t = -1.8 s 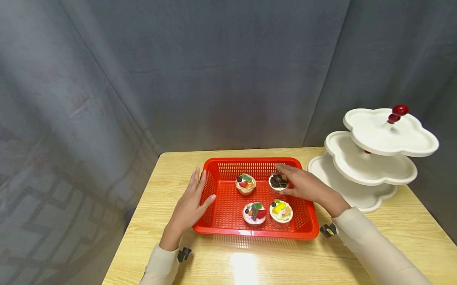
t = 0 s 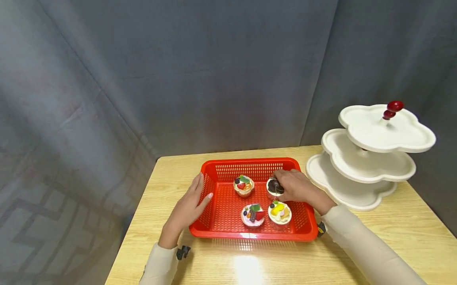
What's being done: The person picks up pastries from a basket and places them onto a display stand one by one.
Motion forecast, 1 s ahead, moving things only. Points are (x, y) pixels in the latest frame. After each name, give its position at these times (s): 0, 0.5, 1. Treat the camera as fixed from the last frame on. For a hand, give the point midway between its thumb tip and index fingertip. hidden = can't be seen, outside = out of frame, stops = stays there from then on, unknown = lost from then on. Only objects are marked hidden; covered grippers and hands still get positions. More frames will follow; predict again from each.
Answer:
left hand: (209, 187) (210, 176) (210, 177)

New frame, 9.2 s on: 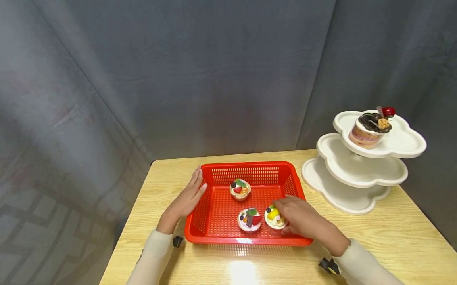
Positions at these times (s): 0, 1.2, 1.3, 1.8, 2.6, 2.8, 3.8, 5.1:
yellow mango-topped cup cake: (276, 217) (275, 206) (274, 206) (278, 198) (305, 186) (314, 185) (366, 168) (423, 133)
right hand: (280, 221) (279, 210) (278, 209) (281, 201) (310, 189) (320, 187) (376, 169) (438, 132)

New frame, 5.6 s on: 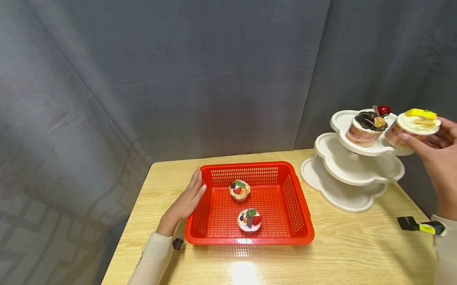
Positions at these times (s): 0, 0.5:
yellow mango-topped cup cake: (413, 129) (403, 128)

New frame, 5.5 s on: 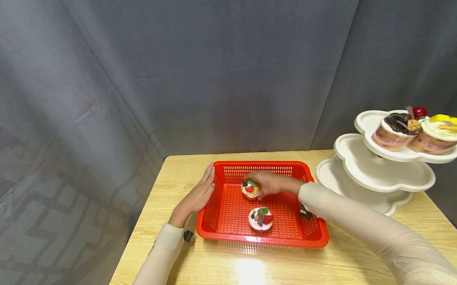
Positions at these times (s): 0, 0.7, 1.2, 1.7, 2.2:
cream fruit tart with mint leaf: (251, 188) (251, 191) (248, 190) (247, 182) (250, 176)
right hand: (254, 190) (254, 195) (250, 193) (248, 185) (251, 179)

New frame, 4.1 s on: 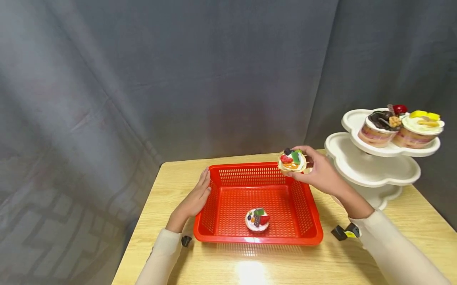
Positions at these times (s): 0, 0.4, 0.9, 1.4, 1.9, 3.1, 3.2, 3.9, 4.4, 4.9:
cream fruit tart with mint leaf: (292, 162) (309, 164) (323, 167) (339, 167) (356, 166) (364, 163) stops
right hand: (294, 163) (311, 166) (326, 169) (344, 168) (361, 168) (371, 164) (370, 164) (371, 165) (371, 172) (341, 180)

